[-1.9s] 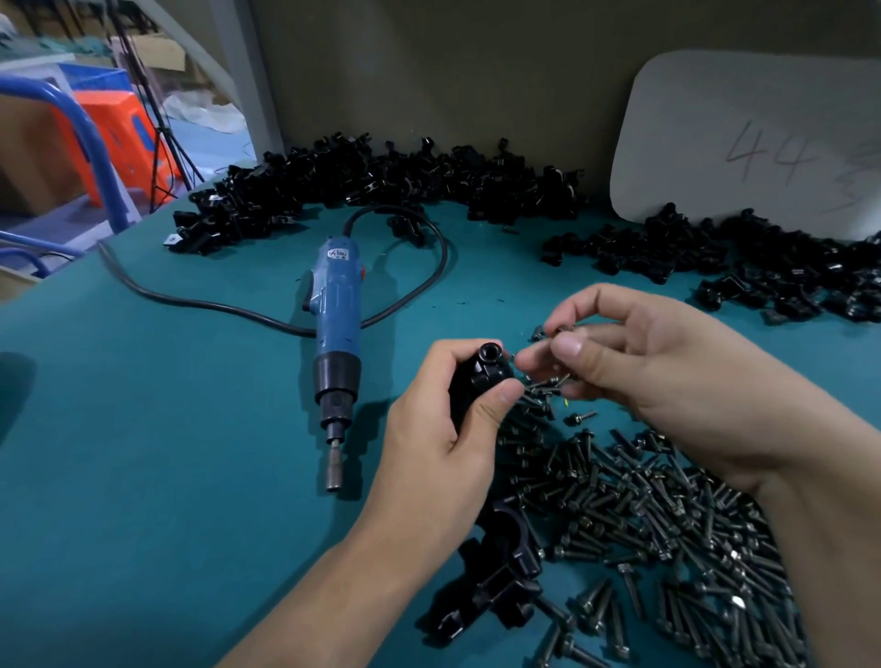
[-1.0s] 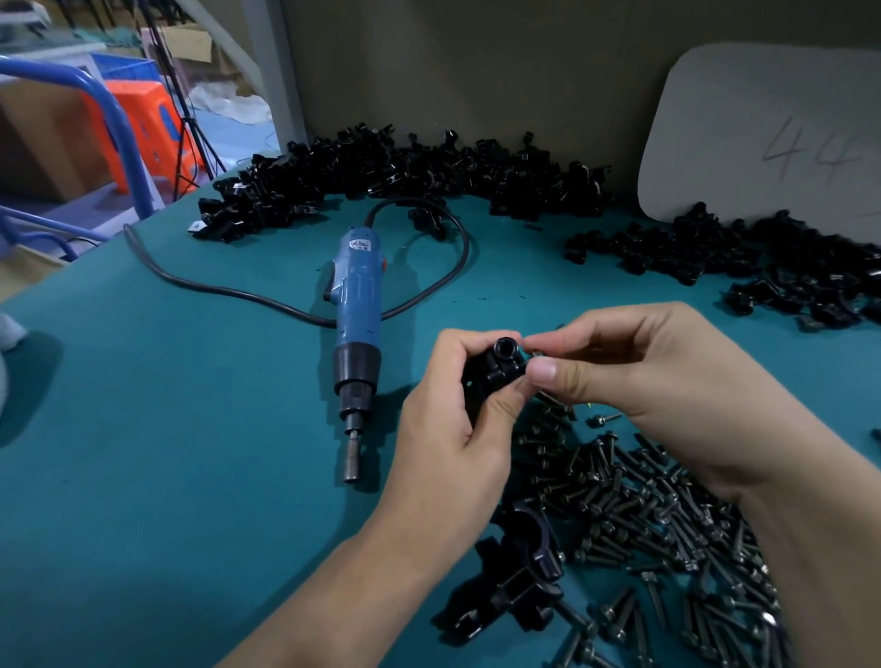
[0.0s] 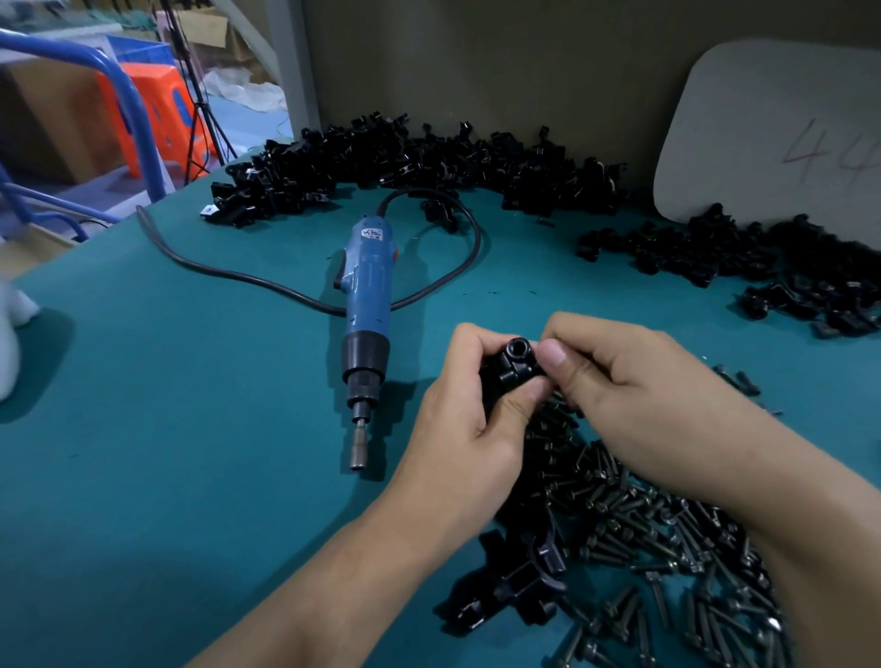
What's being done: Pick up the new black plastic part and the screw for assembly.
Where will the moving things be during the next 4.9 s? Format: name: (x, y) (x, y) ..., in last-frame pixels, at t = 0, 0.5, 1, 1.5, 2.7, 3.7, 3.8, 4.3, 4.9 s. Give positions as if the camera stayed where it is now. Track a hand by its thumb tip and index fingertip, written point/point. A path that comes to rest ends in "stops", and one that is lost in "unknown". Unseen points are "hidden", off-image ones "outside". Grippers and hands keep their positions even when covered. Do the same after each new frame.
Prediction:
right hand: (539, 340)/(564, 385) (536, 344)/(549, 379) (540, 339)/(555, 376) (555, 374)/(544, 370) (550, 359)/(543, 363) (540, 366)/(540, 364) (542, 362)/(544, 370) (556, 363)/(549, 362) (549, 362)/(548, 373)

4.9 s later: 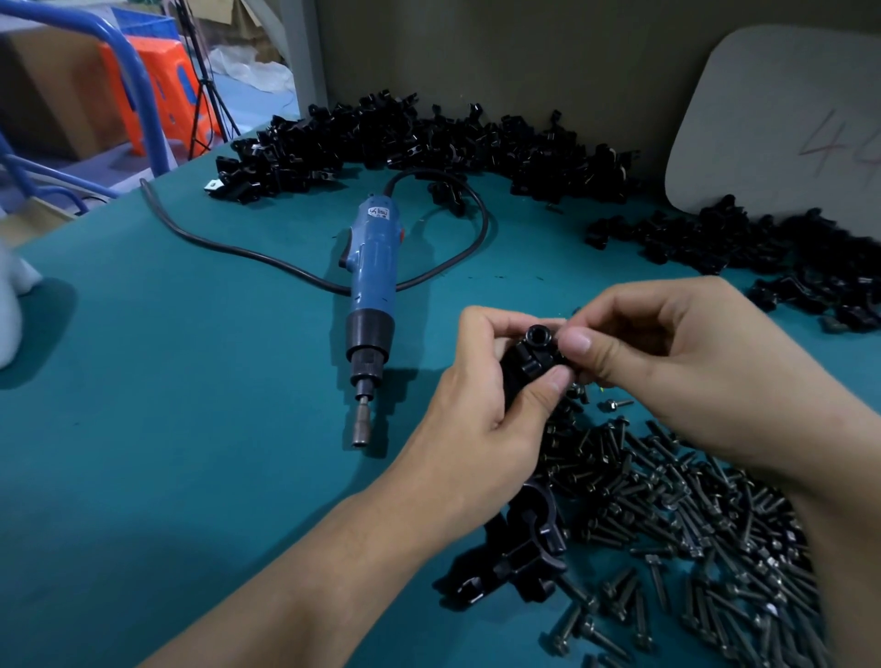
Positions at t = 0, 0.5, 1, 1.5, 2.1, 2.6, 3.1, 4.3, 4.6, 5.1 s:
black plastic clamp body: (513, 366) (512, 367) (511, 370) (507, 366) (510, 366) (507, 378) (519, 389) (530, 411) stops
black clamp cap with threaded socket: (540, 347) (536, 349) (537, 352) (530, 347) (540, 349) (541, 344) (557, 357) (579, 378) (578, 380) (571, 377)
metal hex screw: hidden hidden hidden (560, 349) (534, 325) (519, 311) (527, 318) (545, 338) stops
metal hex screw: hidden hidden hidden hidden (667, 464) (723, 457) (731, 436) (603, 352) (600, 356) (587, 357)
left hand: (567, 366)/(548, 335) (563, 369)/(542, 342) (556, 376)/(529, 354) (551, 369)/(525, 351) (528, 342)/(530, 337) (530, 331)/(550, 338) (556, 327)/(581, 355) (565, 348)/(604, 370) (570, 352)/(607, 372) (566, 347)/(609, 366)
right hand: (558, 343)/(556, 354) (564, 336)/(557, 350) (561, 332)/(556, 353) (597, 302)/(567, 352) (663, 466)/(659, 444) (751, 467)/(735, 451) (787, 432)/(743, 446) (608, 347)/(588, 310) (606, 347)/(588, 330) (590, 362)/(578, 348)

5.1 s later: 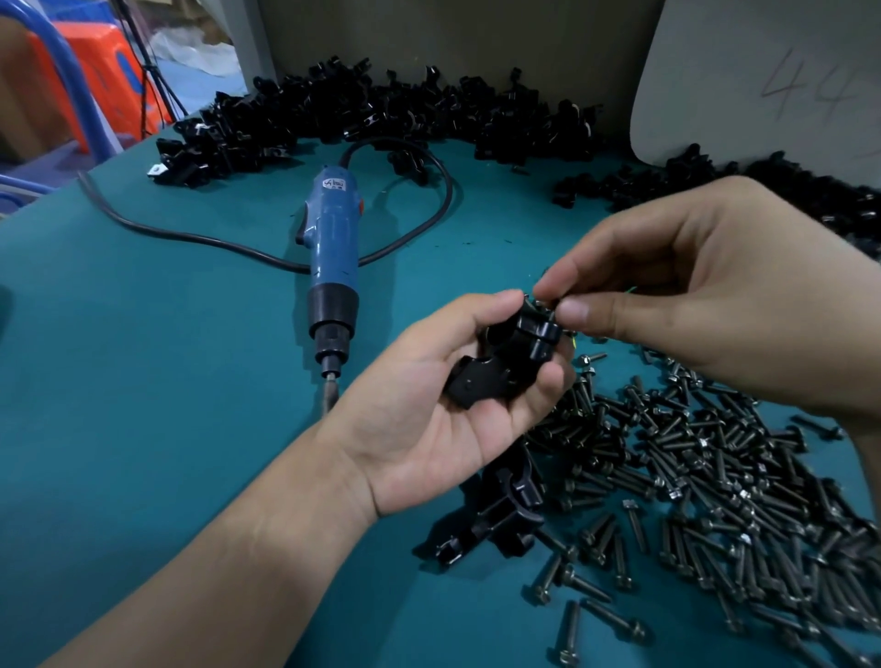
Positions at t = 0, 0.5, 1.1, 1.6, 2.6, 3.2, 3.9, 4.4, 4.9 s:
black plastic clamp body: (491, 369) (493, 372) (503, 390) (515, 393) (513, 387) (508, 390) (498, 349) (470, 335) (495, 357)
black clamp cap with threaded socket: (534, 329) (545, 334) (557, 361) (562, 361) (525, 316) (557, 364) (519, 336) (503, 332) (518, 332)
metal hex screw: (509, 295) (511, 297) hidden hidden (516, 294) (521, 305) (527, 319) hidden hidden
metal hex screw: (548, 306) (555, 306) (568, 336) (573, 338) hidden (567, 295) hidden hidden hidden
left hand: (526, 299)/(572, 314) (538, 319)/(563, 310) (552, 343)/(589, 344) (553, 340)/(589, 347) (555, 332)/(569, 319) (557, 319)/(584, 342) (589, 354)/(555, 321) (553, 345)/(509, 314) (533, 368)/(509, 318)
right hand: (552, 311)/(537, 297) (551, 309)/(540, 289) (570, 340)/(550, 322) (570, 308)/(550, 318) (564, 308)/(531, 299) (570, 281)/(555, 281) (528, 307)/(516, 320) (559, 364)/(562, 359) (526, 346)/(509, 314)

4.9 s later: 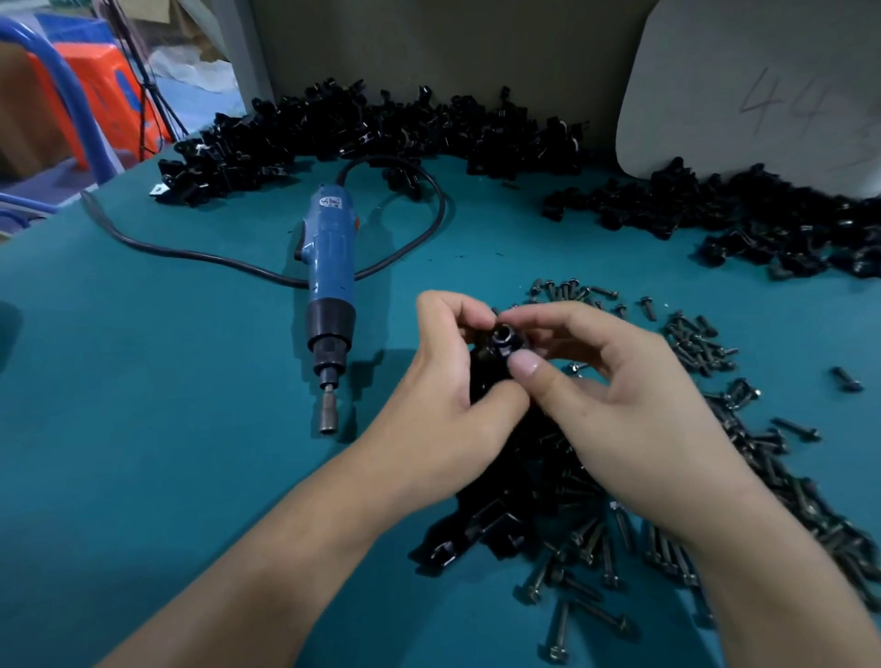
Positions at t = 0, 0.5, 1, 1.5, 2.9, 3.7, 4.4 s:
black plastic clamp body: (485, 366) (491, 319) (482, 338) (484, 338) (493, 388) (474, 366) (467, 365)
black clamp cap with threaded socket: (507, 343) (578, 312) (545, 315) (533, 313) (529, 373) (507, 359) (499, 358)
left hand: (521, 376)/(498, 329) (525, 333)/(506, 289) (528, 346)/(532, 297) (533, 334)/(531, 301) (527, 354)/(547, 355) (532, 371)/(552, 368) (534, 387)/(551, 375)
right hand: (515, 355)/(497, 326) (601, 324)/(567, 284) (553, 365)/(544, 294) (540, 366)/(541, 290) (509, 410)/(505, 332) (494, 419)/(488, 344) (502, 418)/(480, 341)

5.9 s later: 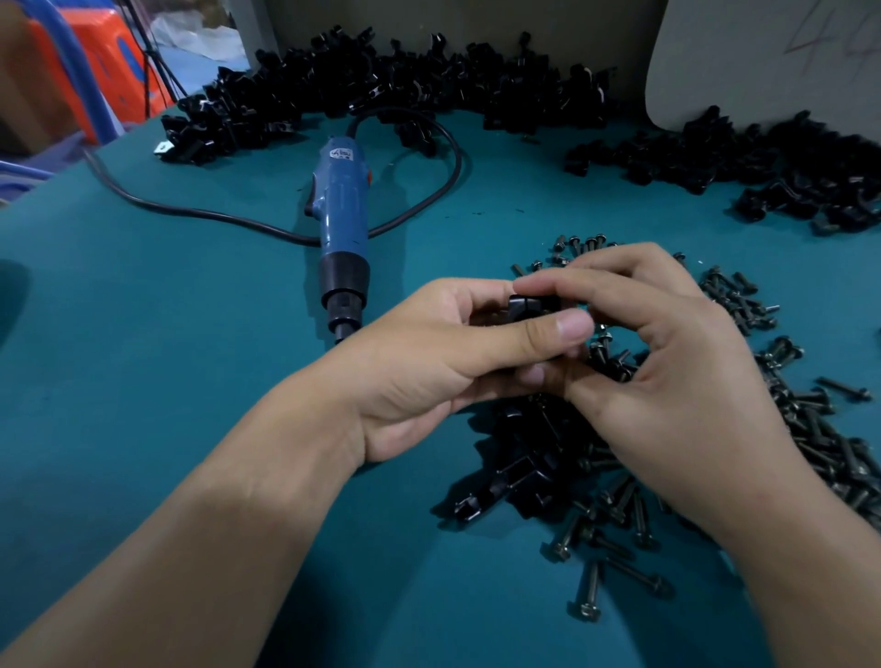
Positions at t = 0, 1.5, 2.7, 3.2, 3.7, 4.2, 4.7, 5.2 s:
black plastic clamp body: (501, 315) (507, 360) (501, 308) (516, 312) (513, 322) (512, 324) (512, 319) (502, 319)
black clamp cap with threaded socket: (537, 306) (542, 311) (546, 284) (574, 301) (571, 303) (560, 313) (552, 298) (539, 300)
left hand: (572, 331)/(581, 325) (576, 344)/(571, 300) (570, 318)/(548, 301) (581, 322)/(543, 281) (555, 355)/(585, 262) (558, 345)/(551, 299) (592, 323)/(581, 292) (580, 319)/(562, 303)
right hand: (527, 370)/(518, 284) (509, 387)/(500, 300) (541, 362)/(565, 224) (563, 346)/(558, 275) (538, 334)/(546, 276) (534, 352)/(539, 281) (567, 302)/(569, 268) (569, 370)/(570, 355)

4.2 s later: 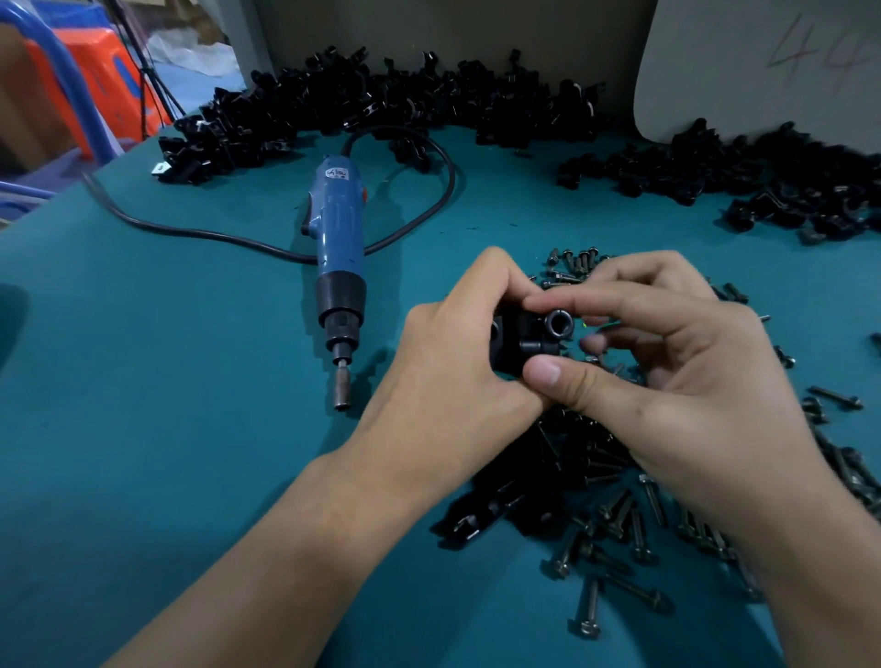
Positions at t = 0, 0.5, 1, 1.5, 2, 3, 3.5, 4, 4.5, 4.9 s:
black plastic clamp body: (507, 342) (507, 337) (497, 337) (498, 338) (500, 343) (488, 331) (491, 334) (507, 345) stops
black clamp cap with threaded socket: (553, 332) (545, 317) (533, 318) (532, 322) (534, 327) (521, 315) (522, 319) (536, 328) (534, 326) (539, 332)
metal hex screw: hidden hidden hidden (677, 412) (673, 411) (538, 325) (536, 329) (552, 338) hidden hidden
left hand: (552, 361)/(544, 317) (585, 340)/(573, 310) (573, 335)/(555, 321) (569, 342)/(551, 328) (567, 345)/(550, 331) (542, 342)/(540, 322) (547, 343)/(538, 322) (550, 361)/(544, 334) (553, 362)/(541, 333) (557, 368)/(546, 339)
right hand: (528, 372)/(531, 302) (560, 322)/(561, 288) (564, 385)/(564, 371) (692, 536)/(653, 359) (682, 421)/(667, 376) (559, 334)/(544, 305) (545, 335)/(529, 317) (556, 312)/(554, 364) (550, 317)/(552, 368) (561, 307)/(558, 370)

